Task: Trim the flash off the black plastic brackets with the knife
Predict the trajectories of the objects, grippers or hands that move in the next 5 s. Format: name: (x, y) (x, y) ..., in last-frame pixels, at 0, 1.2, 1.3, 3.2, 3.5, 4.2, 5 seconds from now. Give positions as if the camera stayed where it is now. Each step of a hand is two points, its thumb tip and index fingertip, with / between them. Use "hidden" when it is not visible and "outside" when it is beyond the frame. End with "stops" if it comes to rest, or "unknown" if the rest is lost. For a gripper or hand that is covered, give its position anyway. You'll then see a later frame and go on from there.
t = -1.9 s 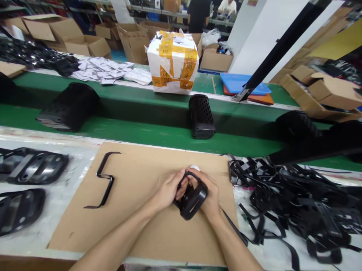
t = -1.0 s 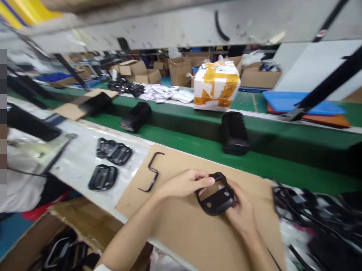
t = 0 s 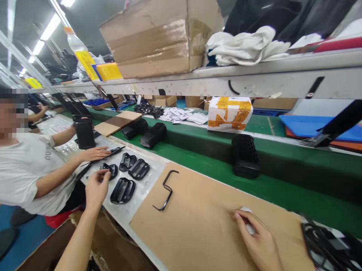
black plastic bracket: hidden hidden hidden outside (112, 263) (194, 198) (250, 210)
black plastic bracket: hidden hidden hidden hidden hidden (178, 221) (193, 202)
black U-shaped plastic strip: (167, 200) (207, 225) (208, 226) (210, 222) (219, 220) (243, 215) (268, 217)
black U-shaped plastic strip: (167, 177) (223, 203) (223, 203) (218, 207) (220, 207) (226, 207) hidden
left hand: (113, 172)/(111, 172) (138, 248)/(140, 258) (109, 264)/outside outside unknown
right hand: (237, 214)/(235, 215) (228, 243)/(221, 237) (215, 242)/(210, 229) (214, 225)/(220, 220) unknown

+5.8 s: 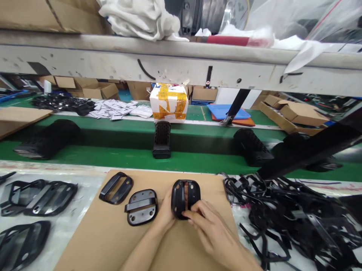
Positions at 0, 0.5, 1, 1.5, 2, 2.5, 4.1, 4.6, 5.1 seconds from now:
black plastic bracket: (186, 199) (189, 202) (190, 196) (193, 204) (188, 203) (191, 203) hidden hidden (180, 191)
black U-shaped plastic strip: (191, 197) (186, 203) (183, 197) (186, 205) (190, 205) (196, 206) hidden hidden hidden
black U-shaped plastic strip: (173, 195) (173, 195) (173, 195) (173, 195) (173, 195) (173, 195) (173, 195) (217, 188) (228, 203)
left hand: (182, 189)/(182, 184) (181, 180)/(188, 188) unknown
right hand: (196, 220)/(181, 214) (201, 203)/(195, 199) (200, 182)/(199, 183) (199, 186)/(196, 187) (195, 189)/(191, 184) (195, 189)/(190, 184) (189, 197)/(183, 183) (223, 191)/(220, 190) (208, 212)/(203, 204)

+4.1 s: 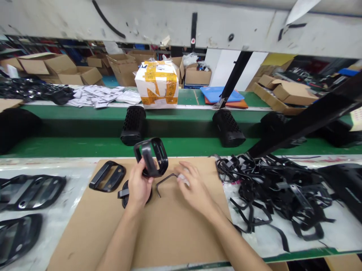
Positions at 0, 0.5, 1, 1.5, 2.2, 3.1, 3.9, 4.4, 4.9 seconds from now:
black plastic bracket: hidden hidden (173, 174) (184, 181) (182, 176) (187, 179) (188, 178) (183, 183) (177, 189)
hammer with white wrapped head: (206, 200) (206, 200) (206, 194) (218, 188) (220, 206) (199, 216) (212, 216) (207, 210) (202, 204)
black U-shaped plastic strip: (166, 178) (210, 169) (219, 182) stops
right hand: (182, 179)/(175, 167) (214, 171)/(212, 170) (201, 191)/(196, 184) (215, 173)/(209, 170) (214, 202)/(208, 189) (201, 205)/(199, 206) (202, 208)/(202, 202) unknown

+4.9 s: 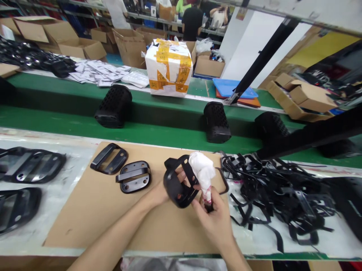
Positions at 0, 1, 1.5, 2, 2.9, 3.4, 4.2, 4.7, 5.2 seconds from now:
black plastic bracket: (182, 181) (188, 175) (191, 172) (190, 173) (185, 169) (186, 173) (189, 181) (159, 165) hidden
hammer with white wrapped head: (208, 199) (215, 209) (204, 208) (202, 211) (211, 204) (209, 196) (196, 180) stops
left hand: (186, 173)/(189, 178) (177, 172)/(181, 158) (176, 166)/(179, 156) (176, 166)/(179, 157) (175, 162)/(178, 157) unknown
right hand: (192, 197)/(194, 194) (213, 199)/(203, 202) (200, 200)/(197, 191) (198, 203)/(199, 196) (205, 197)/(205, 184) (198, 188)/(195, 172) (193, 169)/(189, 164) (187, 176)/(186, 172) unknown

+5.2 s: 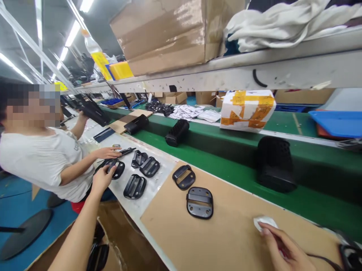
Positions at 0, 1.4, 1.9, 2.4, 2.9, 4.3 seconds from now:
black plastic bracket: (184, 177) hidden (255, 227) (267, 239) (260, 229) (303, 246)
black U-shaped plastic strip: (320, 258) outside (302, 255) (287, 234) (286, 228) hidden

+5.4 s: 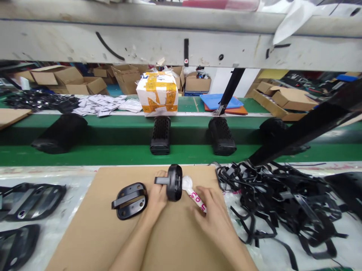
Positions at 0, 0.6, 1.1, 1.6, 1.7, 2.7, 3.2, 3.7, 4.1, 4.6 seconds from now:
black plastic bracket: (172, 182) (186, 187) (187, 186) (187, 186) (187, 185) (184, 186) (174, 202) (182, 187) (193, 189) (189, 185)
hammer with white wrapped head: (204, 209) (207, 224) (209, 220) (212, 219) (212, 222) (210, 220) (209, 219) (208, 212) (211, 208) (214, 212)
left hand: (169, 175)/(171, 180) (173, 185)/(175, 169) (173, 186)/(174, 169) (173, 182)/(174, 170) (173, 181)/(174, 170) (173, 181)/(177, 173) (182, 200)/(182, 194) (180, 189)/(181, 201) (174, 195)/(179, 182) (178, 185)/(178, 172)
right hand: (197, 203)/(195, 188) (200, 209)/(195, 209) (198, 209)/(196, 203) (201, 209)/(200, 201) (201, 210)/(199, 202) unknown

